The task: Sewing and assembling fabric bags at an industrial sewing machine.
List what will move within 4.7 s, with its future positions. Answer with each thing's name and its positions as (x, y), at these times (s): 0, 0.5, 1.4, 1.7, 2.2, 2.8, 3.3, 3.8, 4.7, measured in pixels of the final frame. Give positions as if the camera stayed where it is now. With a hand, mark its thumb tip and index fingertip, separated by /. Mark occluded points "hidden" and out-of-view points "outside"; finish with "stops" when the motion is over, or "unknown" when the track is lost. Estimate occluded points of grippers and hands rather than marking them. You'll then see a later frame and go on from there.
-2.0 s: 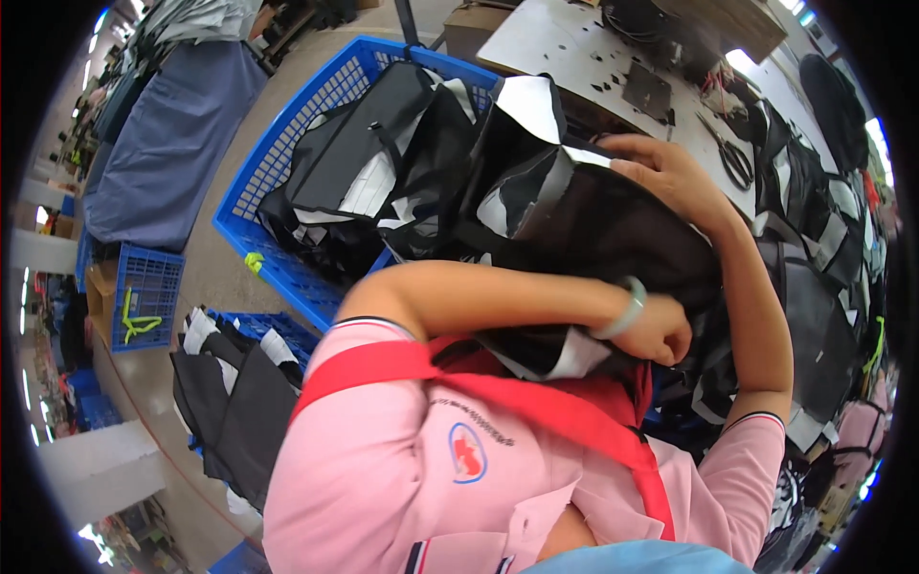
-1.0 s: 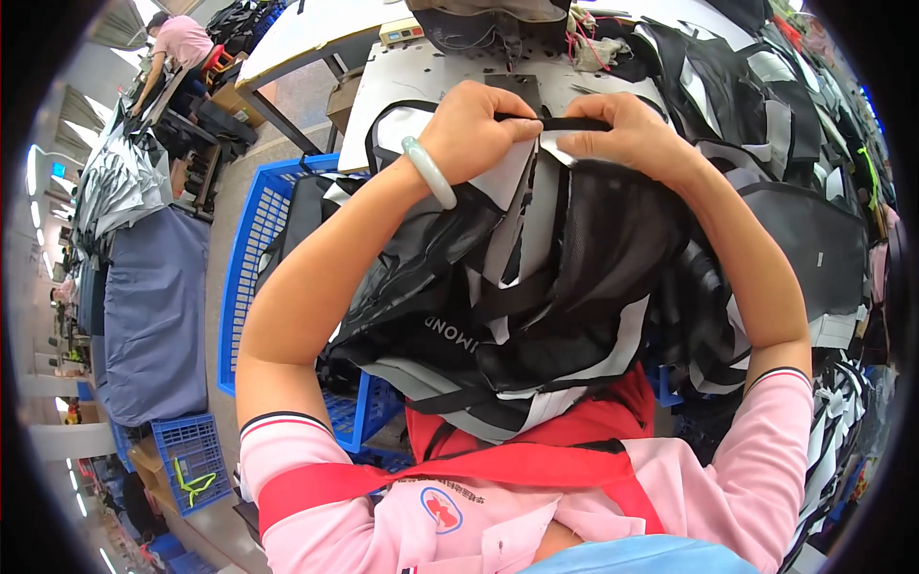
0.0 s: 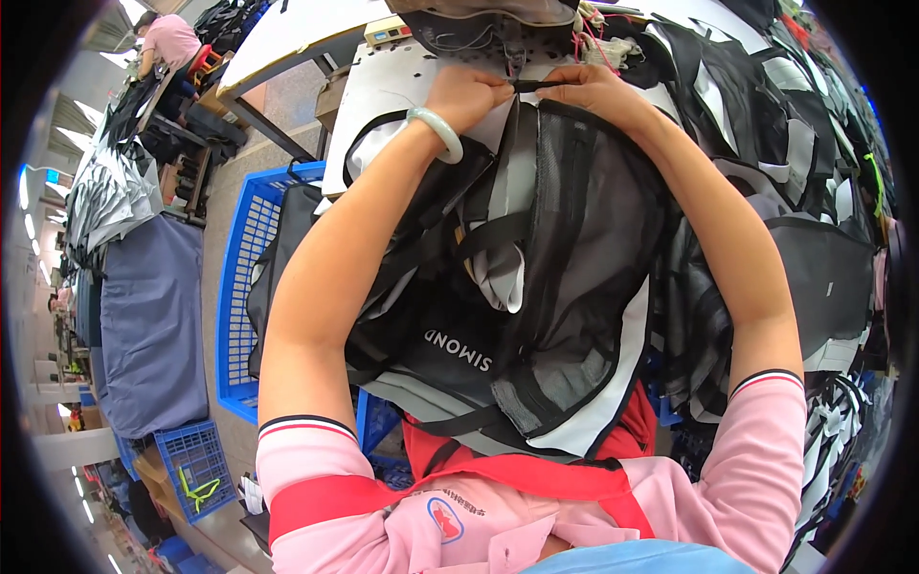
black and gray fabric bag with white panels: (510, 273) (506, 272) (456, 321) (453, 320) (466, 324) (476, 315) (452, 304) (547, 385) (568, 372)
black and gray fabric bag with white panels: (284, 244) (284, 244) (284, 244) (284, 244) (284, 244) (284, 244) (284, 244) (301, 516) (313, 414)
left hand: (506, 92)/(501, 89) (509, 77)/(504, 73) (623, 375)/(625, 368) (574, 380)/(583, 365) (351, 347)/(352, 342) (351, 333)/(349, 323) (344, 338)/(346, 332) (521, 550)/(519, 535) (463, 400)/(483, 391)
right hand: (539, 95)/(539, 97) (540, 82)/(535, 82) (497, 217)/(486, 183) (518, 222)/(504, 195) (543, 232)/(518, 203) (642, 415)/(598, 384) (640, 408)/(635, 386) (456, 195)/(440, 158) (419, 421)/(405, 372)

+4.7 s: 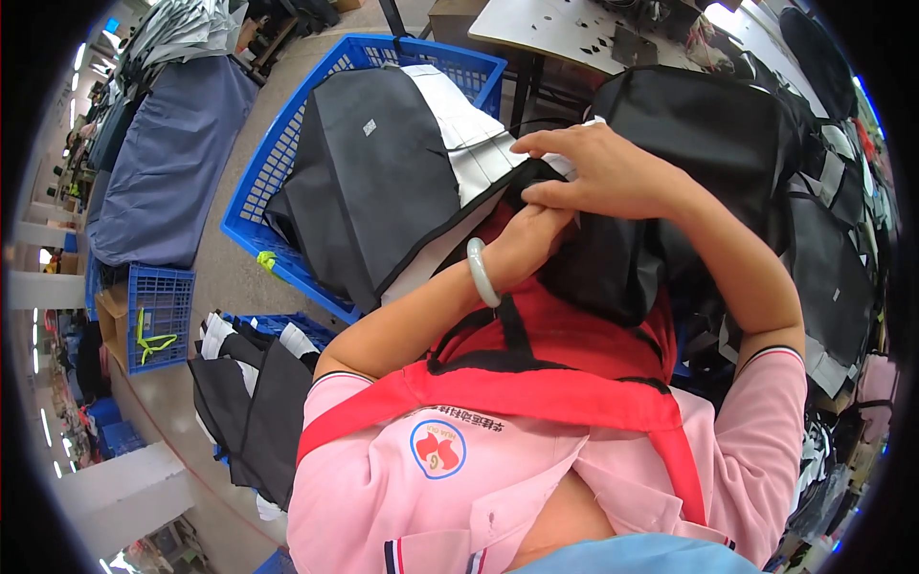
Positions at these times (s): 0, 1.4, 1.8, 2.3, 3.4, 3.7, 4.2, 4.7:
black and gray fabric bag with white panels: (675, 179) (679, 184) (674, 181) (709, 194) (690, 165) (690, 157) (688, 152) (680, 144)
black and gray fabric bag with white panels: (388, 179) (378, 154) (382, 155) (451, 138) (503, 80) (504, 81) (514, 79) (512, 78)
left hand: (564, 199)/(581, 202) (530, 84)/(526, 82) (528, 89)/(521, 85) (641, 117)/(630, 113) (656, 41)/(652, 47) (650, 34)/(648, 40) (640, 36)/(637, 40) (639, 24)/(636, 29)
right hand: (535, 183)/(528, 147) (548, 125)/(545, 80) (522, 147)/(547, 148) (664, 139)/(667, 110) (674, 64)/(661, 68) (668, 55)/(663, 61) (656, 56)/(649, 58) (656, 46)/(645, 45)

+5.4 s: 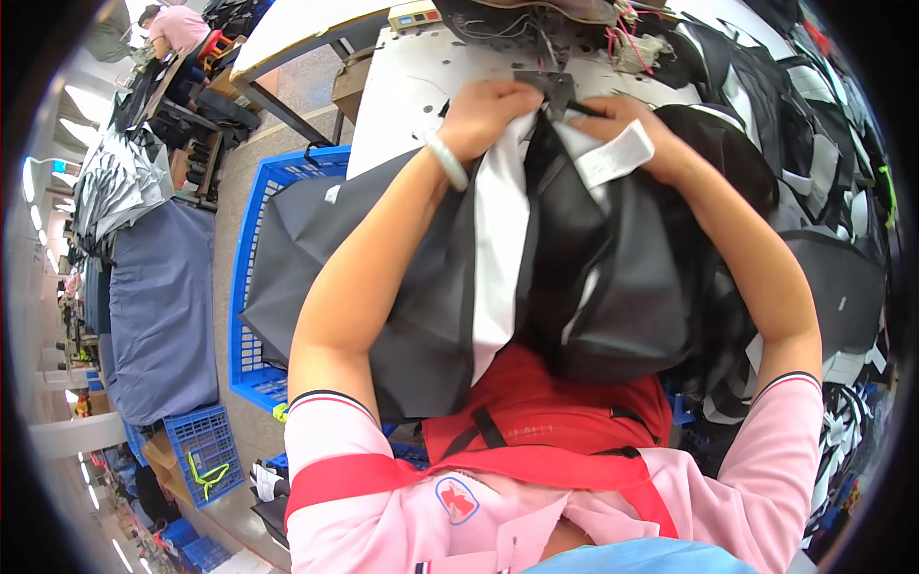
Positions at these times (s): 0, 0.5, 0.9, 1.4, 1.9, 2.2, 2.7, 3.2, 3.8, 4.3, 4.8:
black and gray fabric bag with white panels: (632, 244) (627, 293) (578, 319) (681, 123) (829, 106) (810, 110) (813, 137) (770, 120) (787, 120) stops
black and gray fabric bag with white panels: (385, 280) (366, 289) stops
left hand: (537, 102)/(537, 100) (524, 274)/(532, 234) (486, 359)/(497, 326) (431, 186)/(390, 48) (764, 14)/outside (733, 102)/(740, 72) (794, 129)/(787, 94) (747, 166)/(743, 126) (635, 72)/(627, 69) (784, 261)/(786, 253) (523, 293)/(522, 286)
right hand: (575, 125)/(572, 128) (621, 286)/(618, 200) (681, 285)/(699, 244) unknown

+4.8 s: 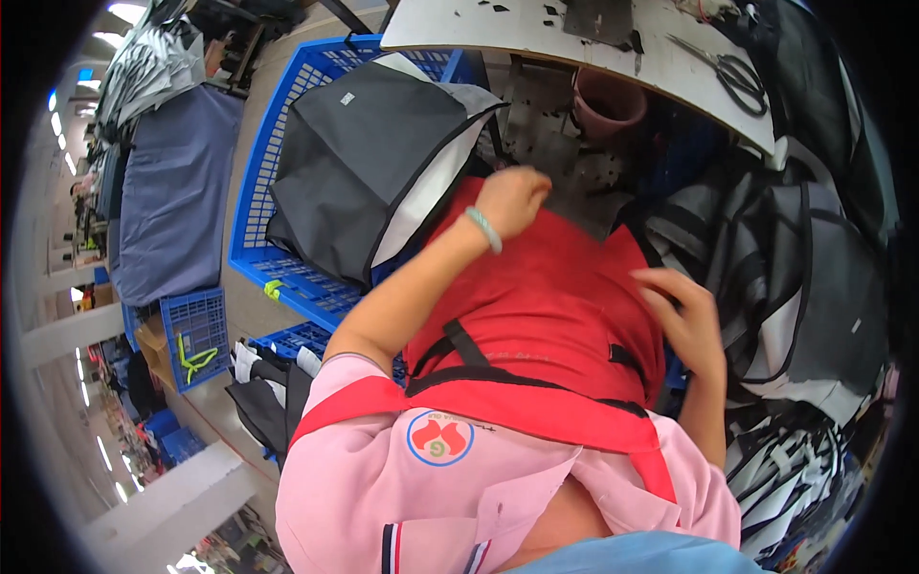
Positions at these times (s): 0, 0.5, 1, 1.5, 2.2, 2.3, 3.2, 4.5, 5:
black and gray fabric bag with white panels: (373, 165) (363, 147) (333, 175) (339, 170) (312, 284) (318, 261) (323, 236) (442, 72) (507, 25)
black-handled scissors: (725, 72) (725, 72) (725, 72) (725, 72) (693, 59) (638, 85) (569, 127) (732, 73) (732, 73)
left hand: (544, 193)/(545, 186) (475, 93)/(477, 95) (432, 120)/(444, 118) (441, 150)/(443, 142) (451, 131)/(460, 135) (438, 130)/(446, 133) (447, 163)/(457, 162) outside outside
right hand: (650, 295)/(641, 282) (616, 272)/(610, 260) (575, 257)/(569, 245) (689, 82)/(689, 62) (703, 82)/(708, 64) (621, 105)/(618, 87) (568, 153)/(576, 138) (562, 59)/(554, 48) (580, 20)/(571, 19)

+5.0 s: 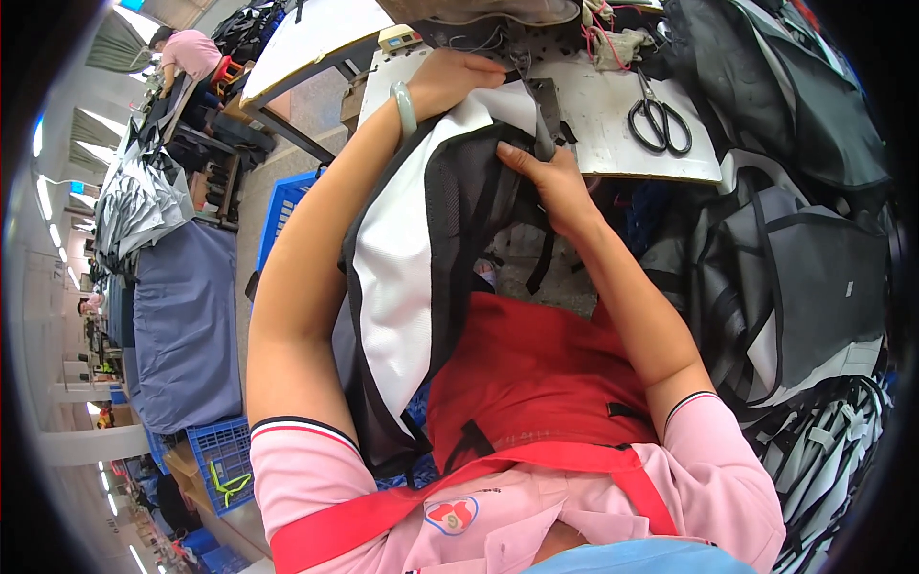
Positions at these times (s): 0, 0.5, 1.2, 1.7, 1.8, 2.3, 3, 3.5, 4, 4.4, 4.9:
black and gray fabric bag with white panels: (428, 251) (437, 258) (421, 333) (420, 318) (406, 327) (393, 329) (421, 294) (424, 283) (499, 405) (563, 331) (532, 284)
left hand: (499, 79)/(502, 73) (510, 89)/(507, 86) (286, 347)/(248, 345) (439, 330)/(443, 333) (452, 327)/(451, 323) (356, 367)/(343, 363) (408, 351)/(407, 346) (431, 363)/(434, 357) (410, 214)/(394, 197) (446, 231)/(446, 227) (537, 197)/(534, 180)
right hand: (502, 147)/(497, 141) (509, 166)/(504, 166) (580, 249)/(573, 245) (624, 226)/(620, 210) (575, 248)/(568, 231) (486, 400)/(457, 384) (438, 348)/(424, 332) (460, 344)/(451, 326) (655, 536)/(677, 483) (639, 302)/(654, 295) (591, 177)/(608, 181)

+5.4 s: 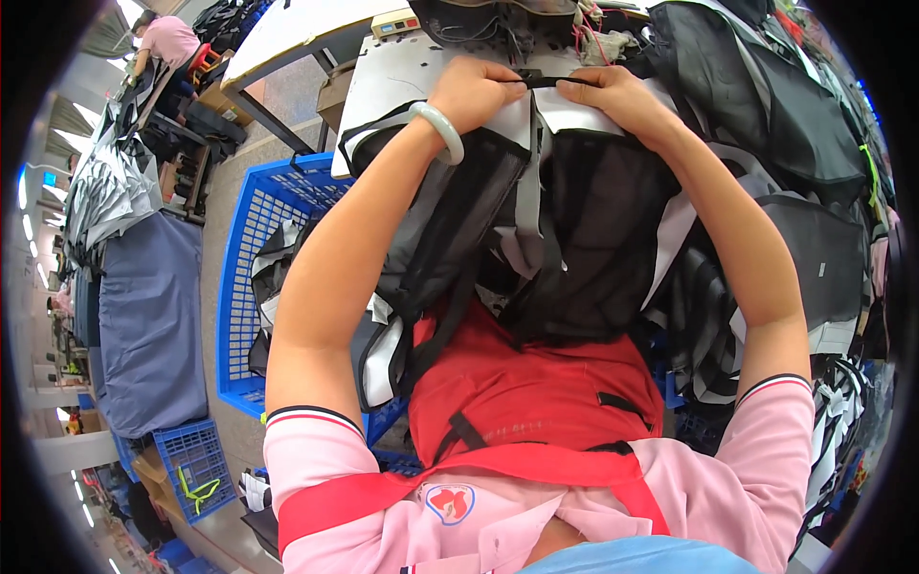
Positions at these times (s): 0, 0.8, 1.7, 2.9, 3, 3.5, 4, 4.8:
black and gray fabric bag with white panels: (524, 222) (531, 215) (530, 253) (626, 380) (608, 407) (657, 277) (644, 256) (626, 249)
black and gray fabric bag with white panels: (352, 323) (352, 323) (352, 323) (326, 352) (310, 350) (388, 282) (389, 270) (392, 260)
left hand: (519, 89)/(515, 86) (512, 60)/(508, 55) (505, 360)/(512, 354) (559, 529)/(551, 514) (523, 335)/(525, 314) (530, 107)/(531, 107) (515, 86)/(515, 80) (509, 76)/(510, 72)
right hand: (560, 87)/(563, 94) (553, 59)/(550, 64) (632, 189)/(626, 157) (658, 377)/(621, 370) (618, 289)/(618, 257) (589, 134)/(603, 134) (564, 105)/(569, 101) (555, 95)/(562, 91)

